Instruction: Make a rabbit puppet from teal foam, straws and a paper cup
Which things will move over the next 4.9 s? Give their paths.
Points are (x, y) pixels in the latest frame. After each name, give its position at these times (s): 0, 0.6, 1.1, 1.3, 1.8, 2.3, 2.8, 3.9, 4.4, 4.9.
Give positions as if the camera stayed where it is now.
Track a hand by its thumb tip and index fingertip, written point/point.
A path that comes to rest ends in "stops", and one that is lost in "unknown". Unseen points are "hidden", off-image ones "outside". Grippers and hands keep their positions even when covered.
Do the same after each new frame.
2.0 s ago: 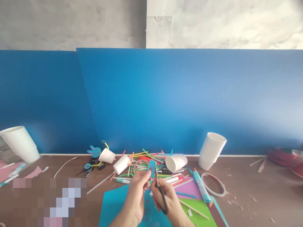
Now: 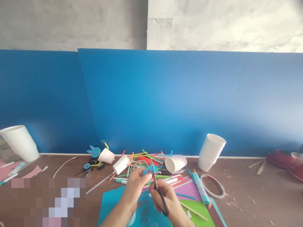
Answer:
black-handled scissors: (157, 187) (156, 187) (157, 187) (156, 187) (156, 187) (157, 187) (157, 188) (156, 188) (162, 183) (159, 187)
small teal foam piece: (150, 170) (149, 170) (149, 171) (149, 171) (147, 172) (149, 173) (146, 172) (145, 173) (151, 183) (148, 170)
left hand: (153, 173)/(153, 175) (152, 172)/(153, 174) (155, 174)/(155, 177) (155, 174)/(155, 176) (152, 175)/(152, 175) (154, 174)/(155, 177) (151, 176)/(153, 177) (151, 175)/(151, 177) (156, 189)/(158, 186) (153, 172)/(153, 175)
right hand: (148, 187)/(151, 193) (147, 188)/(151, 194) (148, 187)/(151, 193) (148, 187)/(151, 193) (147, 189)/(151, 194) (149, 188)/(151, 194) (147, 189)/(151, 196) (147, 190)/(151, 197) (153, 181)/(156, 187) (150, 189)/(152, 189)

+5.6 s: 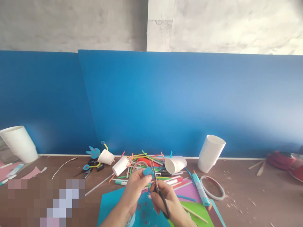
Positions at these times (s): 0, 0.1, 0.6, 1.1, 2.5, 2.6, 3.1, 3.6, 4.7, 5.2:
black-handled scissors: (158, 190) (158, 190) (167, 179) (158, 190) stops
small teal foam piece: (148, 172) (148, 172) (156, 179) (150, 169) (151, 171) (151, 171) (150, 170) (149, 170) (149, 173) (150, 173)
left hand: (154, 175)/(153, 177) (154, 174)/(153, 177) (161, 184)/(159, 184) (153, 173)/(152, 177) (154, 174)/(152, 181) (154, 174)/(152, 180) (153, 174)/(151, 178) (153, 173)/(152, 177) (153, 177)/(151, 179) (154, 175)/(153, 180)
right hand: (150, 191)/(152, 195) (149, 190)/(152, 195) (158, 179)/(160, 185) (149, 190)/(151, 190) (150, 189)/(154, 195) (150, 189)/(154, 195) (150, 190)/(154, 197) (148, 189)/(152, 194) (149, 192)/(152, 196) (148, 192)/(151, 196)

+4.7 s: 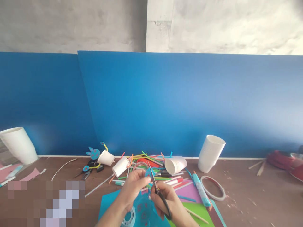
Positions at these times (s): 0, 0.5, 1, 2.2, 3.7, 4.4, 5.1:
black-handled scissors: (158, 190) (157, 191) (157, 191) (157, 193) (157, 192) (156, 195) (156, 199)
small teal foam piece: (149, 173) (150, 173) (149, 174) (149, 178) (148, 179) (147, 180) (144, 186)
left hand: (153, 177)/(151, 180) (154, 176)/(153, 181) (153, 178)/(151, 180) (151, 180)/(149, 182) (151, 179)/(147, 180) (148, 183)/(146, 183) (145, 191)/(148, 189)
right hand: (149, 193)/(152, 198) (148, 193)/(151, 197) (149, 193)/(152, 198) (149, 199)/(153, 202) (149, 199)/(153, 201) (149, 202)/(151, 203) (153, 211)/(154, 210)

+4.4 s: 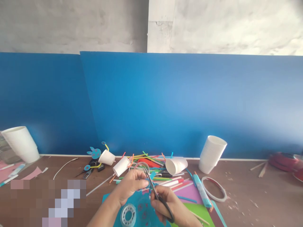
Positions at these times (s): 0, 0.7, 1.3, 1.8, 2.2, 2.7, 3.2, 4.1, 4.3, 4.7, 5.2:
black-handled scissors: (156, 195) (156, 199) (165, 198) (161, 204) (160, 201) (163, 191) (170, 175) (172, 175) (172, 175) (170, 176) (164, 182)
small teal foam piece: (148, 180) (145, 186) outside stops
teal foam piece with drawn rabbit face: (144, 207) (144, 207) (144, 207) (144, 207) (149, 207) (151, 193) (159, 174) (160, 173) (160, 173) (159, 174) (147, 165)
left hand: (149, 183)/(147, 183) (146, 191)/(149, 189) (147, 214)/(153, 214) (142, 216)/(146, 196) (142, 202)/(144, 200) (141, 188)/(143, 193) (141, 198)/(145, 196) (139, 190)/(139, 194) (142, 195)/(143, 190) (152, 199)/(151, 187) (148, 169)/(147, 170)
right hand: (150, 202)/(152, 203) (154, 211)/(155, 210) (162, 201)/(160, 201) (160, 207)/(154, 203) (157, 205)/(151, 197) (160, 195)/(160, 195) (165, 178)/(169, 185) (167, 179)/(170, 185) (166, 178)/(170, 185) (165, 179)/(168, 184) (156, 184)/(157, 185)

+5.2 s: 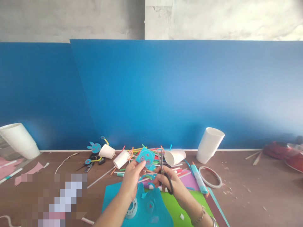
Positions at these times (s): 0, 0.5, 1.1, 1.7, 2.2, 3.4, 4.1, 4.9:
black-handled scissors: (163, 173) (160, 176) (160, 176) (158, 179) stops
teal foam piece with drawn rabbit face: (146, 158) (150, 163) (149, 163) (146, 166) stops
left hand: (147, 161)/(147, 162) (150, 164)/(150, 170) (151, 166)/(151, 171) (154, 166)/(153, 177) (154, 166)/(152, 176) (155, 164)/(153, 172) (154, 165)/(154, 170) (153, 168)/(153, 172)
right hand: (155, 174)/(156, 175) (151, 177)/(154, 180) (151, 176)/(156, 183) (150, 179)/(153, 185) stops

